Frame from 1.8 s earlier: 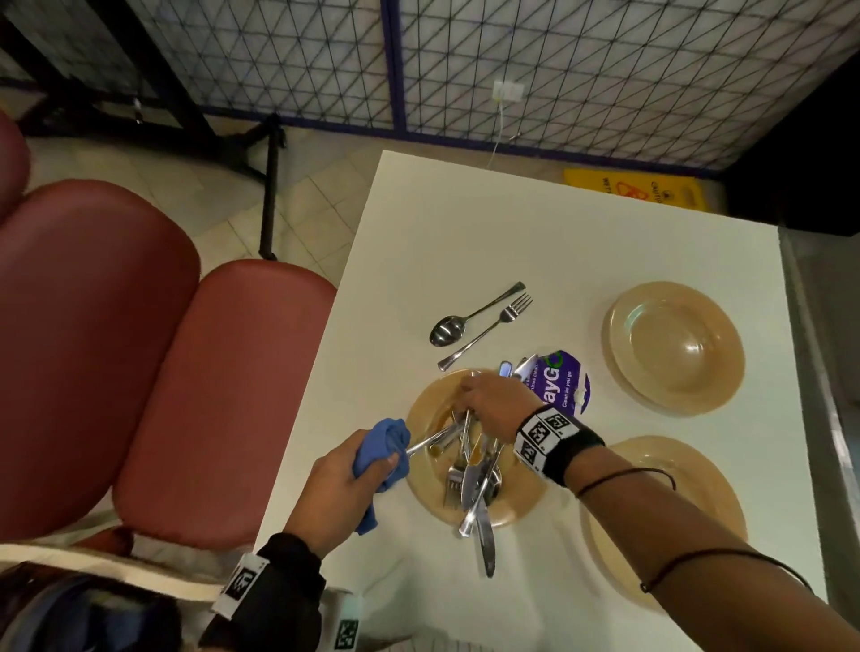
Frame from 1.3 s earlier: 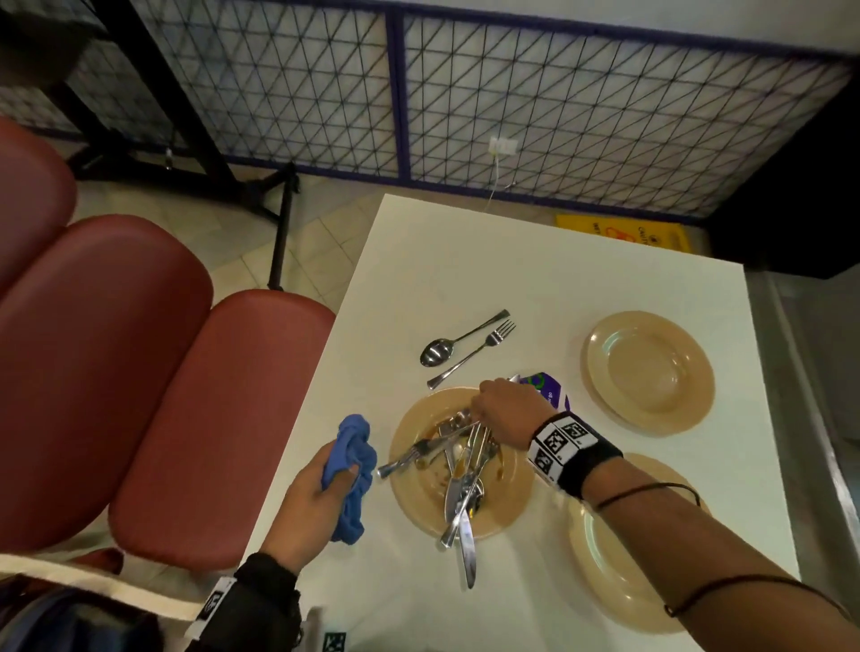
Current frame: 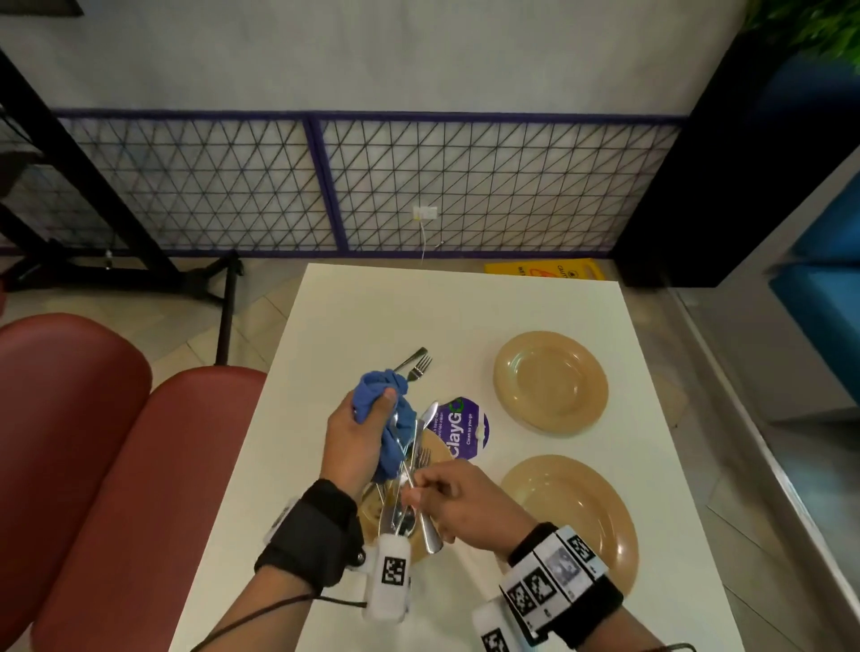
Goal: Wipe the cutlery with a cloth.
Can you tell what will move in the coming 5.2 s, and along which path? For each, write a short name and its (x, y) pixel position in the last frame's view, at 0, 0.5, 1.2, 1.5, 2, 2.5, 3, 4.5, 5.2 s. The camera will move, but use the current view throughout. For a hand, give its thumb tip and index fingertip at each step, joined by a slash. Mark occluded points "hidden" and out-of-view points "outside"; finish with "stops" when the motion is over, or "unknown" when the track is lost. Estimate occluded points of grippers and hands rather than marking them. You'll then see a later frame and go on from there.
blue cloth: (386, 414) (400, 437) (384, 500) (392, 469) (388, 457) (376, 447) (299, 473) (292, 517) (380, 439)
steel fork: (408, 473) (408, 448) (391, 498) (381, 489) (385, 465) (385, 438) (404, 392) stops
steel table knife: hidden hidden (401, 430) (401, 430) (401, 430) (401, 430) (401, 430) (389, 458) (387, 436)
left hand: (391, 396)/(391, 392) (400, 412)/(404, 408) (392, 490)/(395, 481) (400, 454)/(406, 457) (393, 444)/(400, 448) (382, 441)/(382, 437) (304, 464)/(307, 463) (298, 511)/(304, 498) (381, 425)/(381, 403)
right hand: (407, 490)/(422, 509) (417, 481)/(426, 500) (461, 376)/(458, 375) (419, 408)/(414, 416) (408, 412)/(406, 412) (405, 396)/(404, 399) (437, 356)/(437, 360) (403, 468)/(386, 454) (388, 450)/(394, 459)

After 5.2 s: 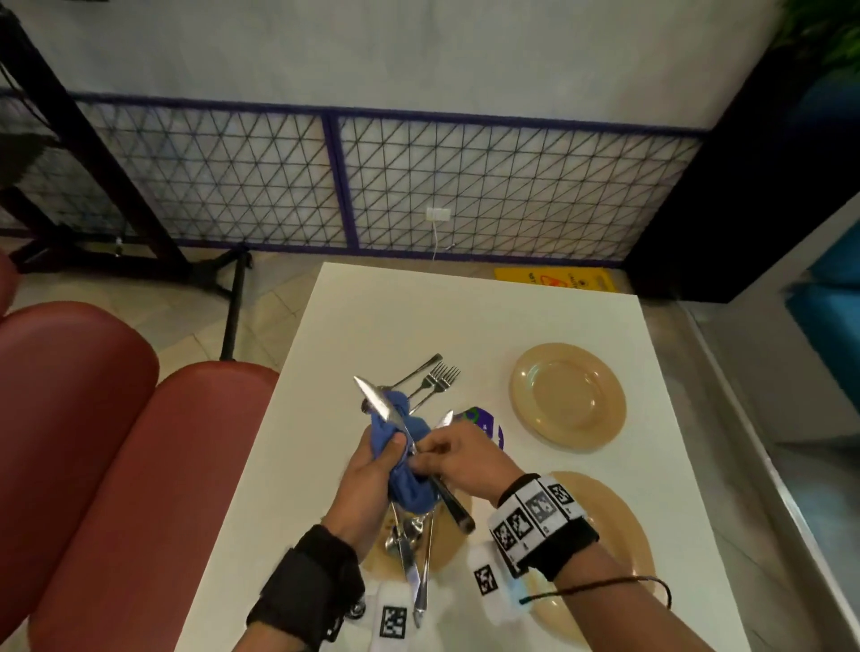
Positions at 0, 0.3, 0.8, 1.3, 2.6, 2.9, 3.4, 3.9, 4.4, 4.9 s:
blue cloth: (402, 452) (404, 422) (390, 414) (394, 435) (428, 476) (408, 473) (323, 479) (308, 484) (320, 487) (402, 420)
steel table knife: (413, 450) (425, 472) (428, 471) (400, 459) (443, 438) (425, 438) (420, 386) (413, 394) stops
steel table knife: (425, 444) (425, 444) (425, 444) (425, 444) (425, 444) (425, 444) (425, 444) (425, 444) (409, 459) (410, 440)
left hand: (404, 438)/(404, 414) (399, 398)/(403, 389) (388, 396)/(396, 389) (392, 411)/(400, 404) (437, 469)/(445, 454) (417, 461)/(420, 455) (330, 475)/(335, 474) (316, 477)/(318, 479) (328, 485)/(334, 471) (405, 448)/(410, 398)
right hand: (411, 463)/(416, 474) (418, 481)/(430, 501) (419, 476)/(425, 493) (424, 509)/(422, 521) (456, 398)/(450, 407) (441, 403)/(434, 414) (446, 365)/(443, 370) (434, 385)/(432, 389) (453, 419)/(446, 419) (432, 416)/(428, 416)

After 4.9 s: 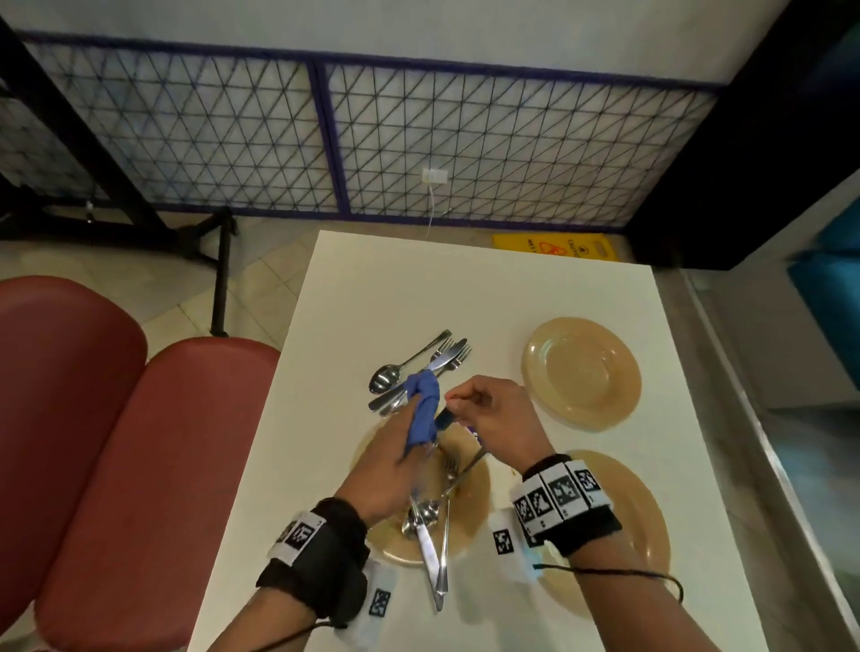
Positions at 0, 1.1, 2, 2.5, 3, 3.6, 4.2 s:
blue cloth: (422, 407) (471, 465) (448, 431) (442, 444) (456, 443) (431, 490) (361, 471)
steel table knife: (433, 430) (485, 457) (460, 459) (454, 439) (450, 430) (474, 427) (465, 374)
left hand: (426, 437)/(430, 384) (478, 466)/(488, 451) (455, 418)/(460, 408) (449, 416)/(451, 410) (463, 433)/(467, 428) (444, 489)/(447, 458) (368, 467)/(371, 461)
right hand: (453, 402)/(449, 402) (524, 391)/(520, 386) (496, 422)/(490, 393) (478, 486)/(477, 506) (470, 493)/(470, 512) (508, 381)/(495, 387) (501, 348)/(491, 357)

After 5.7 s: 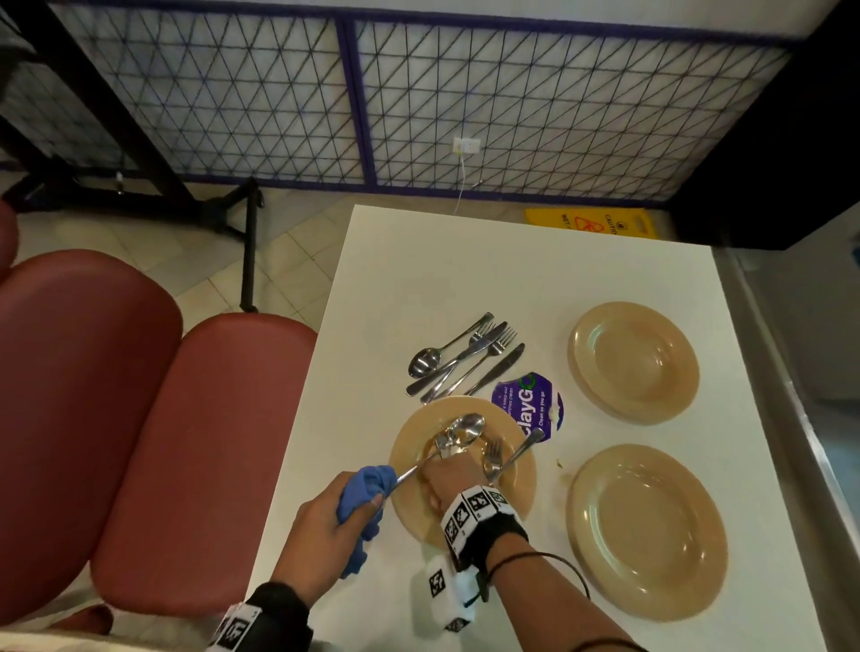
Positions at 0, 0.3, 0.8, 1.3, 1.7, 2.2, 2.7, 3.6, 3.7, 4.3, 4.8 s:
blue cloth: (365, 500) (359, 509) (401, 493) (451, 450) (453, 460) (460, 466) (475, 490) (467, 468) (464, 457) (379, 453) (393, 472)
steel spoon: (437, 453) (433, 460) (475, 482) (502, 538) (516, 547) (522, 532) (472, 520) (483, 462) (477, 452) (475, 369) (475, 373)
left hand: (375, 495)/(379, 493) (368, 505)/(370, 503) (405, 475)/(409, 450) (463, 450)/(458, 428) (469, 443)/(460, 438) (469, 434)/(467, 432) (488, 465)/(486, 461) (475, 472)/(470, 455) (475, 456)/(470, 447) (386, 453)/(386, 443) (401, 470)/(402, 458)
right hand: (421, 464)/(424, 478) (425, 464)/(425, 472) (472, 489)/(466, 501) (491, 531)/(497, 556) (513, 542)/(514, 570) (516, 536)/(521, 560) (536, 465)/(524, 457) (515, 416)/(506, 422) (507, 407)/(499, 411) (521, 346)/(517, 345) (519, 379)/(512, 376)

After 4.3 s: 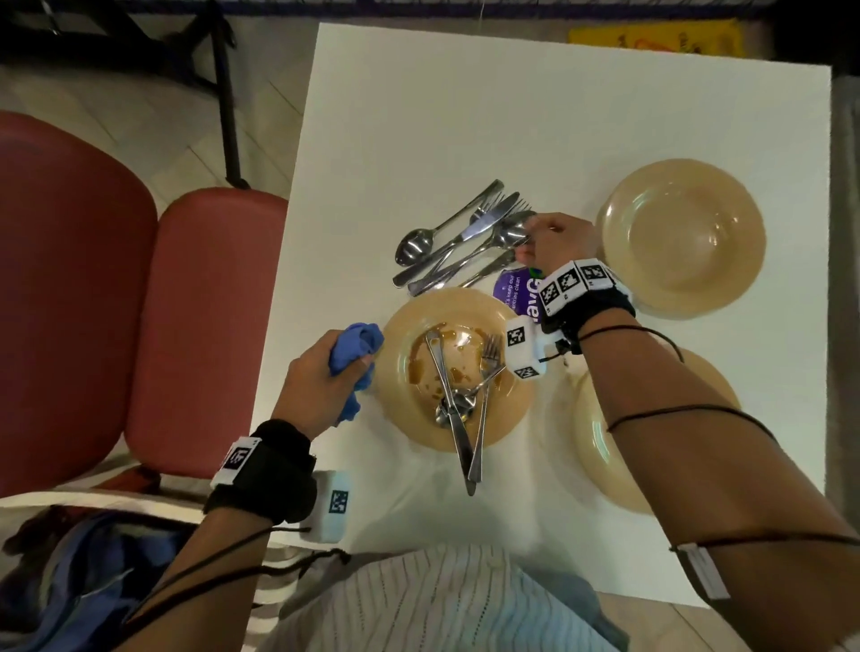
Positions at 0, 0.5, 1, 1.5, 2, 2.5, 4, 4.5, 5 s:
blue cloth: (355, 356) (372, 376) (378, 407) (392, 425) (430, 365) (466, 380) (471, 414) (437, 382) (370, 384)
steel table knife: (451, 410) (451, 410) (453, 400) (454, 404) (457, 411) (470, 403) (494, 363) (479, 338) (475, 249)
left hand: (363, 356)/(363, 345) (381, 374)/(382, 360) (387, 408)/(389, 389) (395, 423)/(405, 394) (431, 331)/(439, 329) (459, 350)/(475, 348) (482, 410)/(484, 404) (447, 382)/(451, 354) (378, 377)/(379, 377)
right hand: (533, 225)/(528, 224) (524, 269)/(517, 265) (446, 409)/(464, 420) (450, 419)/(452, 427) (456, 434)/(462, 449) (484, 433)/(483, 443) (559, 294)/(549, 307) (563, 248)/(555, 262) (532, 212)/(534, 214)

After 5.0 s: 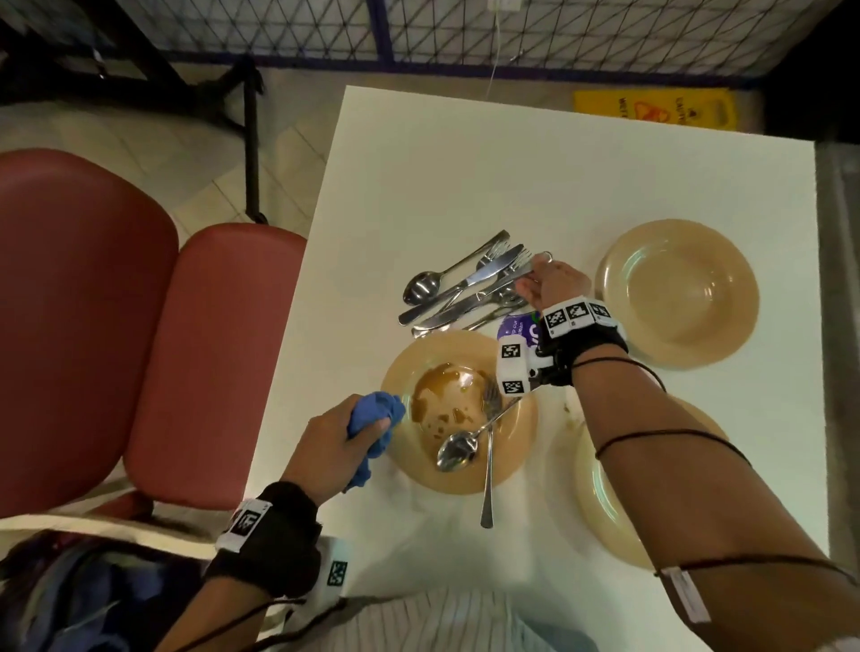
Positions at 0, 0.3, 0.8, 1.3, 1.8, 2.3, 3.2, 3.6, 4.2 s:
blue cloth: (375, 423) (387, 429) (394, 448) (382, 482) (459, 429) (463, 429) (481, 447) (477, 462) (479, 422)
steel spoon: (482, 429) (482, 429) (487, 435) (487, 454) (508, 472) (513, 506) (481, 485) (502, 436) (485, 410)
left hand: (383, 417)/(384, 417) (396, 421)/(395, 421) (403, 442)/(405, 435) (386, 462)/(398, 450) (467, 439)/(459, 386) (473, 388)/(473, 393) (503, 429)/(505, 448) (488, 461)/(495, 459) (488, 413)/(491, 422)
right hand: (536, 263)/(538, 266) (521, 275)/(518, 272) (502, 416)/(490, 410) (516, 439)/(509, 432) (513, 465)/(503, 477) (511, 485)/(494, 508) (535, 429)/(522, 424) (558, 380)/(544, 380) (523, 375)/(511, 384)

